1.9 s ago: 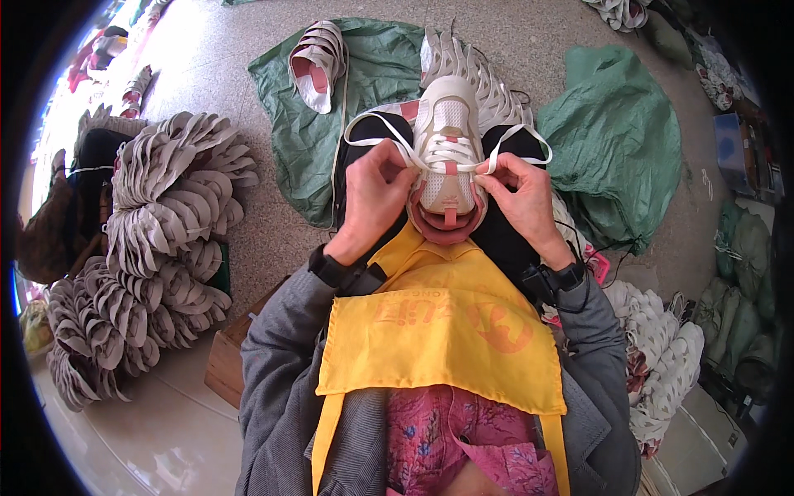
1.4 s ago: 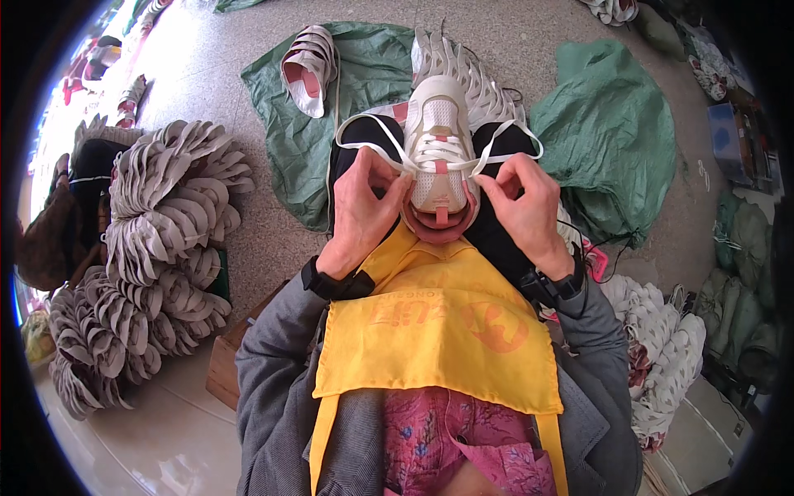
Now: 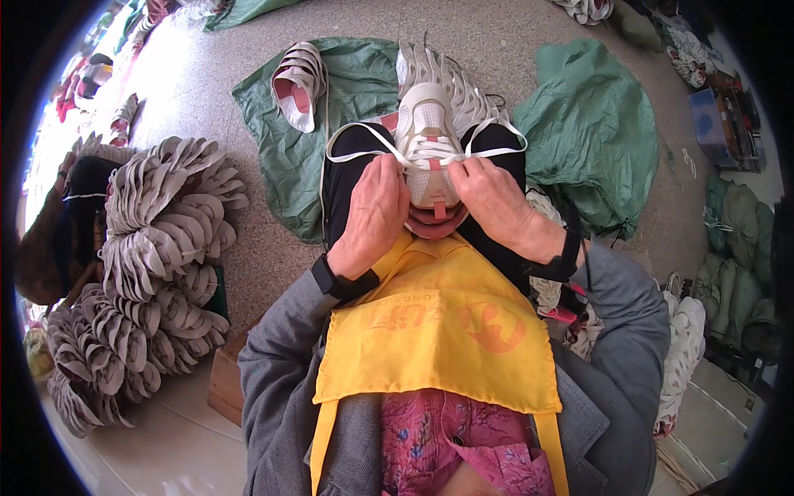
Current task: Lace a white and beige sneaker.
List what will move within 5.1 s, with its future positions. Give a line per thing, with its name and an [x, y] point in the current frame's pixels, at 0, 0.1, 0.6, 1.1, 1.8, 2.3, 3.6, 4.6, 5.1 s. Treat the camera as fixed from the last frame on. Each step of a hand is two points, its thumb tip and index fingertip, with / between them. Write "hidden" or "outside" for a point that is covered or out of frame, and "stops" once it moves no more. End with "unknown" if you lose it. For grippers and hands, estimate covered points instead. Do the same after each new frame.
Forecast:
left hand: [400, 179]/[398, 171] [399, 178]/[397, 170] [403, 180]/[398, 172] [431, 188]/[405, 170] [401, 182]/[397, 175] [397, 181]/[393, 175] [436, 193]/[430, 188] [380, 179]/[370, 159] [389, 178]/[384, 167]
right hand: [466, 184]/[461, 170] [464, 185]/[460, 171] [470, 181]/[463, 171] [463, 186]/[462, 176] [416, 183]/[415, 174] [438, 193]/[447, 189] [459, 142]/[458, 160] [531, 424]/[523, 424] [506, 471]/[512, 461]

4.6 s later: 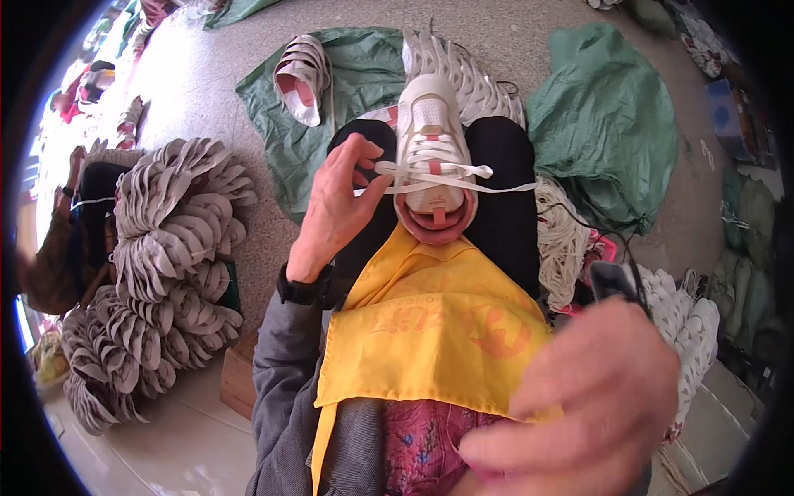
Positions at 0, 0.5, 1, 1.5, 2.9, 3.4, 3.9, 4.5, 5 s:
left hand: [385, 176]/[375, 155] [395, 175]/[389, 163] [389, 171]/[386, 167] [391, 160]/[386, 158] [395, 174]/[376, 166] [389, 162]/[384, 162] [387, 193]/[365, 186] [337, 188]/[329, 186] [277, 203]/[270, 203]
right hand: [508, 473]/[497, 476] outside [482, 168]/[486, 156] [482, 157]/[472, 167] [485, 161]/[481, 151] [487, 169]/[477, 158] [491, 196]/[498, 186] [528, 190]/[530, 183] [571, 198]/[570, 192]

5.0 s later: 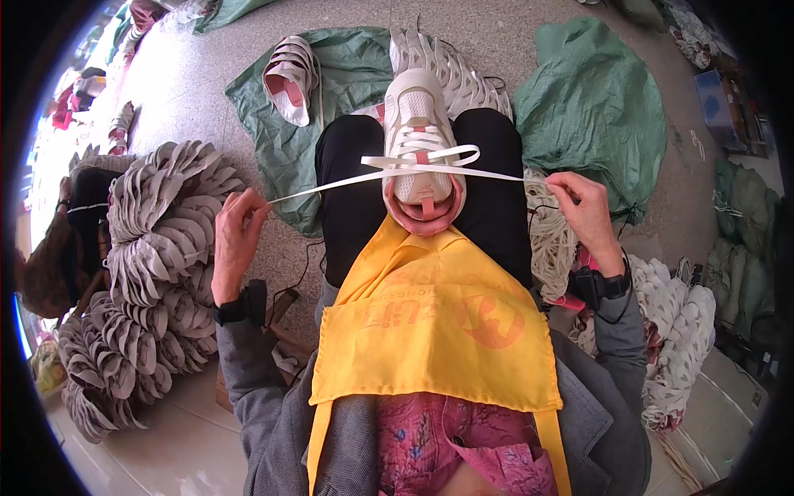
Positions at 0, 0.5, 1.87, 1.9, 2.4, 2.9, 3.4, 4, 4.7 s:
left hand: [266, 207]/[259, 207] [269, 192]/[262, 191] [368, 191]/[359, 194] [370, 190]/[360, 192] [377, 179]/[370, 180] [382, 178]/[377, 178] [389, 180]/[380, 179] [389, 178]/[379, 178] [389, 181]/[373, 178]
right hand: [554, 184]/[552, 179] [541, 176]/[543, 174] [465, 172]/[468, 163] [465, 172]/[468, 163] [472, 172]/[475, 167] [473, 171]/[478, 167] [472, 169]/[476, 166] [464, 170]/[467, 164] [462, 180]/[467, 170]

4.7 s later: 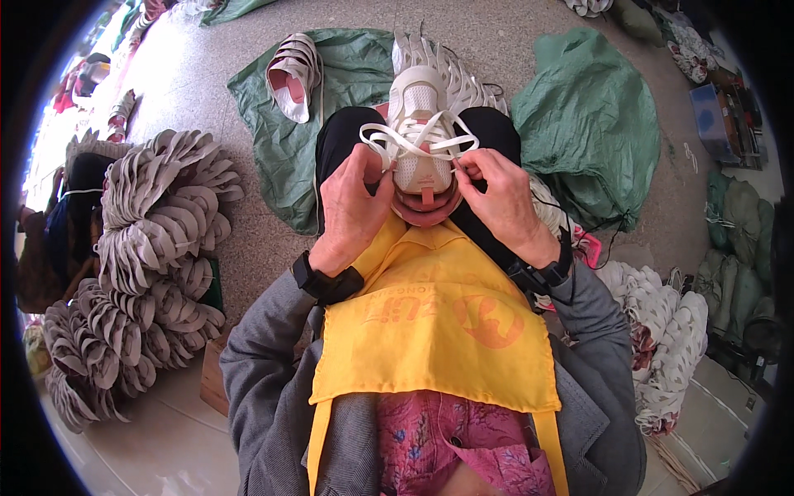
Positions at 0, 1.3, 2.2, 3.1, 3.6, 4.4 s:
left hand: [389, 173]/[374, 168] [388, 166]/[369, 159] [392, 166]/[368, 162] [385, 158]/[363, 153] [359, 162]/[351, 156] [414, 236]/[417, 215]
right hand: [461, 175]/[467, 165] [408, 174]/[413, 166] [457, 214]/[466, 214] [470, 170]/[478, 167] [473, 170]/[474, 161] [454, 168]/[466, 165]

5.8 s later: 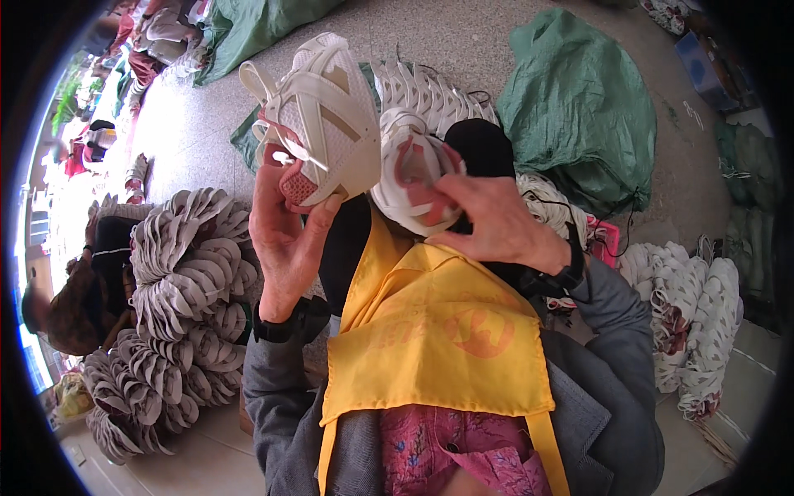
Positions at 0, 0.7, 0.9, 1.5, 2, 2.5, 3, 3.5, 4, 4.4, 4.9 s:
white and beige sneaker upper: [323, 118] [307, 132] [368, 146] [400, 166] hidden hidden hidden hidden hidden hidden hidden
white and beige sneaker upper: [413, 174] [572, 80] [553, 89] [476, 129] [400, 170] [398, 171] [401, 171] [397, 174] stops
white shoelace: [270, 112] [260, 108] [337, 153] [394, 148] hidden hidden hidden hidden hidden hidden hidden
left hand: [336, 196]/[308, 171] [312, 185]/[290, 153] [376, 218]/[370, 190] [418, 227]/[426, 207] [344, 194]/[338, 191] [378, 202]/[368, 191] [377, 207]/[368, 193] [373, 213]/[368, 200] [367, 216]/[362, 209] [366, 215]/[359, 209] [363, 221]/[354, 215]
right hand: [438, 233]/[441, 190] [650, 122]/[635, 121] [631, 124]/[614, 123] [513, 161]/[515, 136] [424, 243]/[428, 222] [431, 239]/[429, 219] [441, 201]/[449, 184] [435, 212]/[444, 195] [532, 203]/[535, 199] [548, 219]/[551, 216] [530, 199]/[533, 196]

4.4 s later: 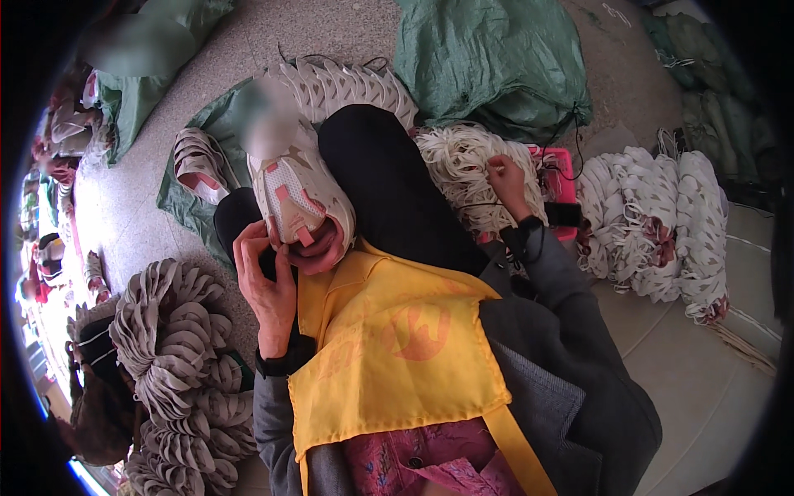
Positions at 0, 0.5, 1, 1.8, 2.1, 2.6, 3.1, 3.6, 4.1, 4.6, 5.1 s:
white shoelace: hidden [464, 150] [462, 88] [337, 198] [370, 154] [384, 149] [322, 212] [352, 162] [356, 166] [313, 170] [316, 161]
left hand: [281, 246]/[270, 245] [281, 252]/[268, 252] [282, 247]/[267, 243] [271, 240]/[298, 239] [235, 243]/[267, 248] [278, 227]/[299, 236] [299, 227]/[291, 232] [287, 216]/[276, 217] [293, 228]/[283, 229] [291, 205]/[276, 215] [288, 174]/[267, 187]
right hand: [488, 165]/[490, 161] [464, 149]/[466, 145] [460, 68]/[454, 76] [393, 156]/[395, 159] [483, 89]/[485, 94] [464, 79]/[467, 73] [333, 203]/[337, 198] [335, 205]/[329, 199] [344, 217]/[334, 214] [323, 168]/[328, 165] [309, 163]/[315, 158]

